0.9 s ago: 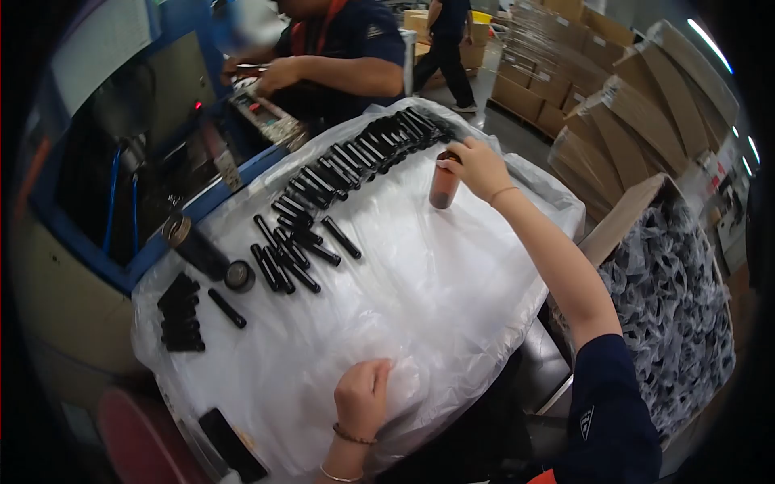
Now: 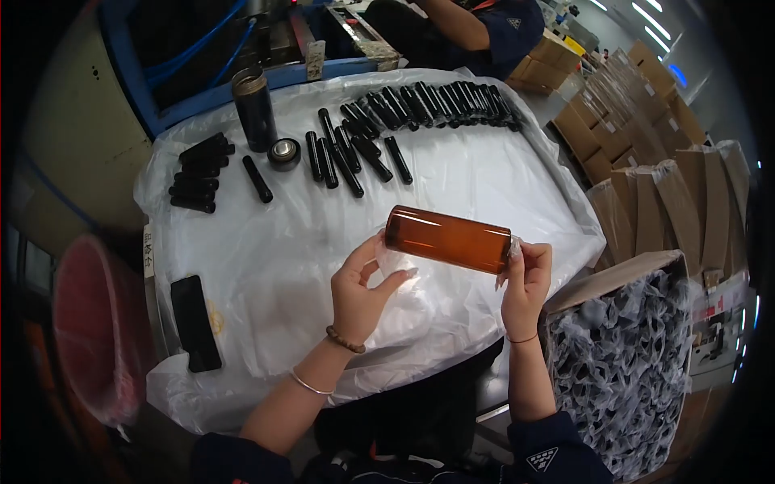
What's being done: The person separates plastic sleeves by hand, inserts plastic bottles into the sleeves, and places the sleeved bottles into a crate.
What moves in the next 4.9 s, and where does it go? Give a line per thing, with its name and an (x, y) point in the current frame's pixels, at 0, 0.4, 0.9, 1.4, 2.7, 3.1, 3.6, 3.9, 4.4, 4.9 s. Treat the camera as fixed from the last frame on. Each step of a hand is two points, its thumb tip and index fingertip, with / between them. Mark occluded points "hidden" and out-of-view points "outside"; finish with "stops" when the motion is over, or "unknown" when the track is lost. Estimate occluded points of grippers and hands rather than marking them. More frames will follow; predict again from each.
amber plastic bottle: (448, 240) (429, 231) (423, 252) (439, 274) (483, 332) (517, 363) (709, 277) (695, 296) (691, 273) (687, 291)
clear plastic sleeve: (394, 264) (370, 253) (342, 240) (385, 260) (498, 327) (529, 362) (713, 276) (700, 294) (694, 270) (691, 289)
left hand: (405, 273)/(390, 237) (383, 254)/(370, 226) (381, 250)/(386, 226) (421, 290)/(446, 283) (427, 345)/(438, 284) (448, 346)/(430, 289) (430, 326)/(434, 283) (431, 316)/(429, 291) (417, 309)/(420, 277) (430, 324)/(434, 301)
right hand: (515, 249)/(514, 252) (506, 243)/(504, 252) (503, 244)/(499, 261) (501, 250)/(503, 271) (441, 339)/(447, 295) (431, 366)/(442, 335) (706, 273)/(721, 275) (706, 298)/(717, 289) (683, 269)/(698, 261) (662, 275)/(681, 273)

